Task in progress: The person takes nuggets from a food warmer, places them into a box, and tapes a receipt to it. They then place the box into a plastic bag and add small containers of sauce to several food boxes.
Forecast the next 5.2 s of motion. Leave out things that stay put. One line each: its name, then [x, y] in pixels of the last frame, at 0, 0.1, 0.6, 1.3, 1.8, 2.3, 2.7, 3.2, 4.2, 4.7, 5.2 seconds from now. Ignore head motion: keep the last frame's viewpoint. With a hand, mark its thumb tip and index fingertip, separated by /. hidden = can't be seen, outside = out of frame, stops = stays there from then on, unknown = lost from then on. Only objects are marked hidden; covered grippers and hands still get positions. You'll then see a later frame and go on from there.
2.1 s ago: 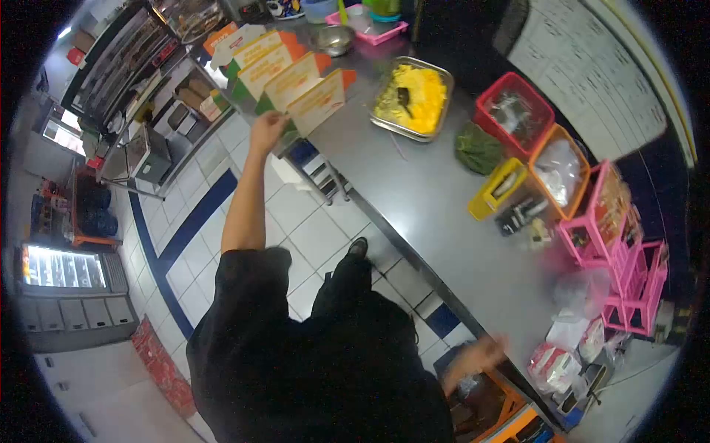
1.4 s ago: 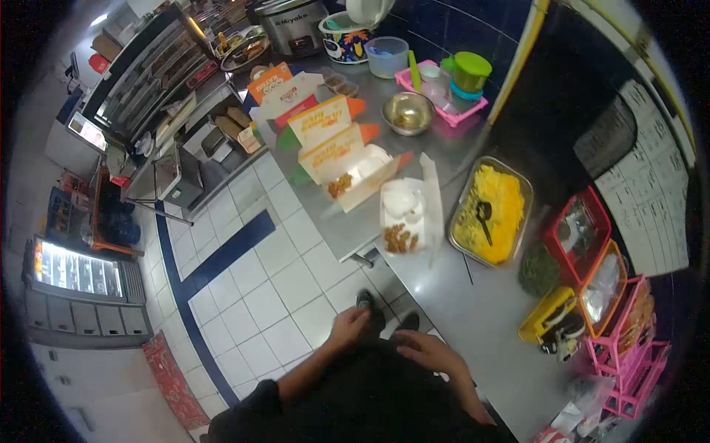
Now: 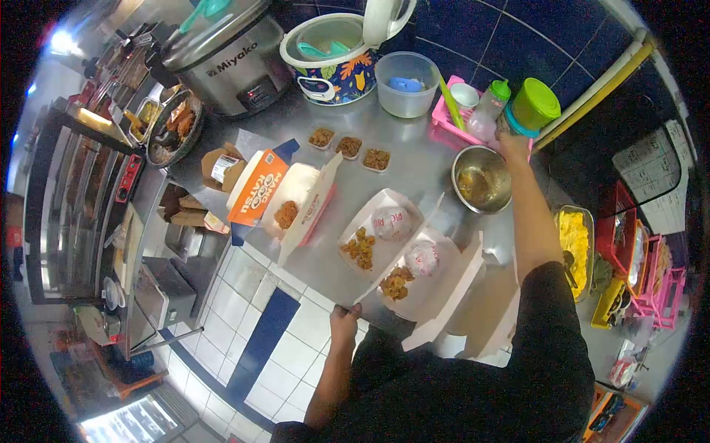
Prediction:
small clear plastic lid: hidden hidden hidden hidden [458, 352] outside outside outside [609, 399] [621, 401] [613, 401]
left hand: [358, 302]/[354, 299] [359, 302]/[354, 300] [357, 303]/[350, 300] [348, 311]/[346, 314] [427, 338]/[439, 305] outside/[507, 441] outside outside [616, 395]/[613, 385] [629, 399]/[628, 386] [615, 405]/[614, 394]
right hand: [498, 129]/[511, 136] [505, 126]/[513, 135] [496, 134]/[511, 137] [530, 124]/[531, 125] [470, 403]/[480, 368] outside outside outside [626, 384]/[628, 383] unknown

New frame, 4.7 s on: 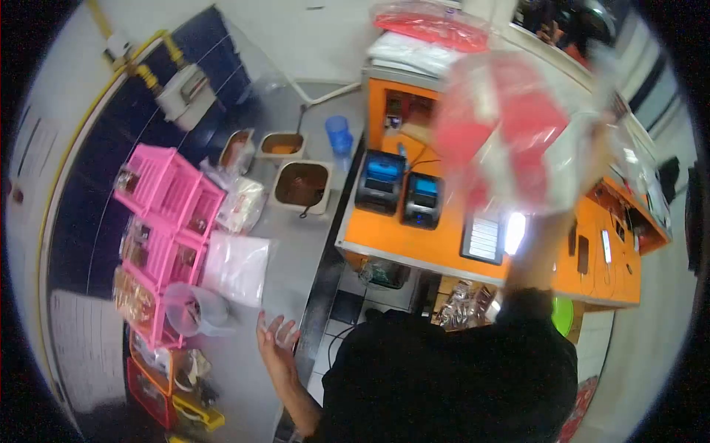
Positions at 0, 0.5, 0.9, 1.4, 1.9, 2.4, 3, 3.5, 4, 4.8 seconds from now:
small clear plastic lid: [284, 336] [291, 356] [294, 416] outside outside hidden outside outside outside outside
left hand: [264, 329]/[259, 312] [292, 358]/[283, 346] [287, 420]/[285, 406] outside outside unknown
right hand: [558, 112]/[582, 108] [395, 185]/[411, 149] [301, 350]/[275, 307] outside outside unknown

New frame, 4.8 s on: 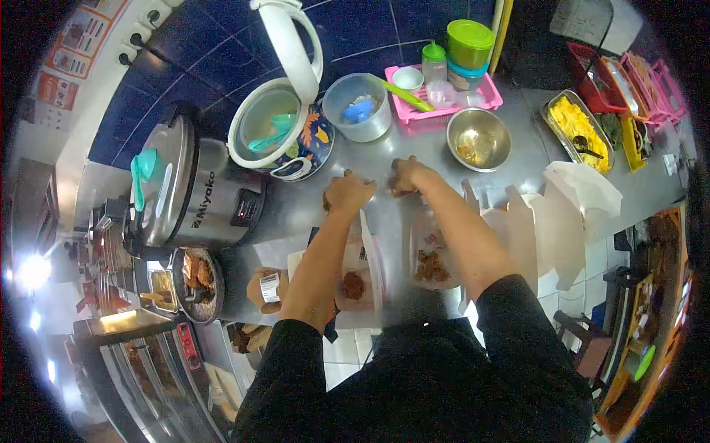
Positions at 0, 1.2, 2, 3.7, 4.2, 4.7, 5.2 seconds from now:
small clear cup of brown sauce: [396, 183] hidden hidden hidden hidden [409, 174] [409, 174]
small clear plastic lid: [396, 181] hidden hidden hidden hidden [408, 172] [408, 172]
right hand: [393, 195]/[396, 163] [645, 350]/[642, 342] unknown

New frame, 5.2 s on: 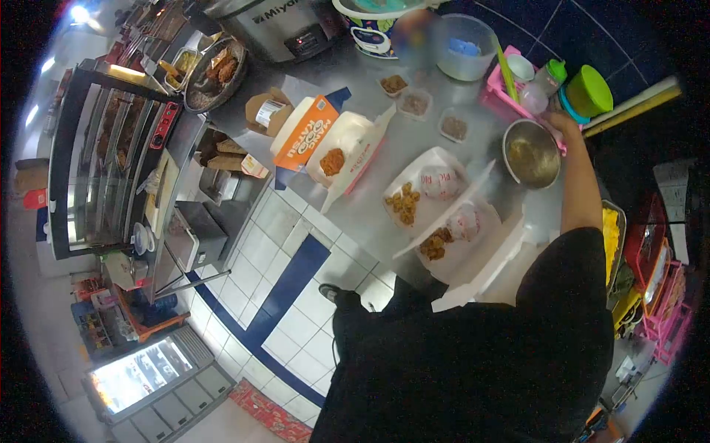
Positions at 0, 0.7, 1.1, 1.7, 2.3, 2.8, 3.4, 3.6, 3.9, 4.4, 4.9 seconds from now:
small clear cup of brown sauce: [392, 84] [392, 84] [392, 84] [392, 84] [390, 82] [395, 89] [318, 86] [301, 179] [335, 264] [376, 302] [380, 292]
small clear plastic lid: hidden hidden hidden hidden [381, 74] [385, 80] [289, 71] [275, 162] [325, 261] [376, 308] [380, 299]
left hand: [331, 371]/[330, 374] [275, 292]/[273, 294] [254, 264]/[255, 263] [272, 268]/[273, 269] [279, 257]/[280, 259] [274, 259]/[277, 261] [225, 101]/[242, 87] [280, 147]/[309, 138] [327, 249]/[347, 239] [390, 287]/[377, 293] [385, 281]/[381, 288]
right hand: [539, 112]/[543, 110] [561, 115]/[576, 113] [550, 121]/[569, 123] [551, 116]/[571, 114] [380, 84]/[385, 56] [379, 91]/[386, 69] [288, 97]/[291, 38] [269, 193]/[283, 111] [346, 258]/[363, 249] [398, 299]/[384, 304] [403, 291]/[389, 298]

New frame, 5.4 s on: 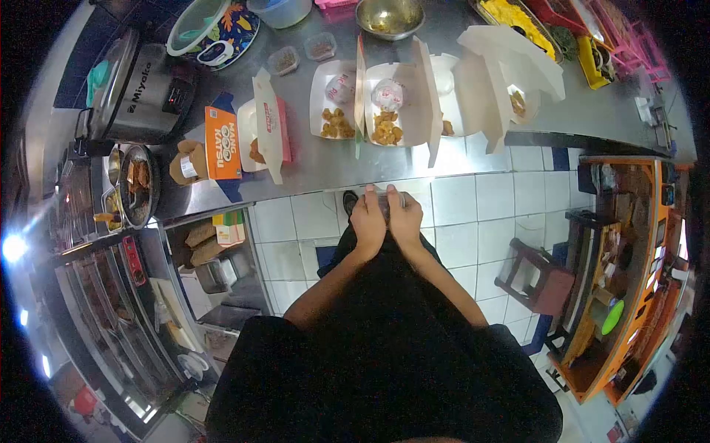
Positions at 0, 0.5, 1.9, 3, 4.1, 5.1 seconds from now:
small clear cup of brown sauce: [384, 207] [380, 210] [519, 97] [508, 85] hidden hidden
small clear plastic lid: [384, 206] [376, 207] [526, 91] [513, 80] hidden hidden
left hand: [369, 184]/[378, 198] [352, 179]/[368, 191] [489, 199]/[482, 194] [515, 189]/[506, 187] [531, 171]/[523, 138] [317, 47]/[312, 57]
right hand: [390, 185]/[391, 202] [382, 179]/[379, 189] [529, 81]/[542, 79] [517, 85]/[520, 75] [492, 77]/[491, 67] [317, 50]/[322, 38]

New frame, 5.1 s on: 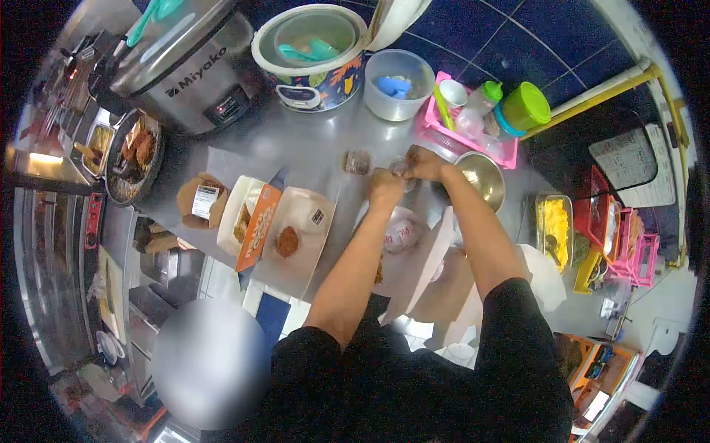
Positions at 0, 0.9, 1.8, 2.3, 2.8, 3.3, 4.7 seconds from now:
small clear cup of brown sauce: [403, 173] [454, 370] [463, 372] [456, 370] [456, 367] [455, 374] [459, 369]
small clear plastic lid: [403, 171] [453, 369] [463, 371] [455, 369] [456, 366] [454, 373] [458, 368]
left hand: [399, 171]/[386, 174] [460, 343]/[451, 348] [468, 363]/[460, 355] [468, 354]/[457, 357] [469, 355]/[458, 356] [468, 355]/[457, 361] [471, 358]/[467, 343]
right hand: [398, 176]/[406, 157] [476, 339]/[458, 348] [487, 358]/[471, 363] [483, 359]/[462, 364] [477, 359]/[462, 356] [482, 364]/[463, 360] [479, 357]/[473, 358]

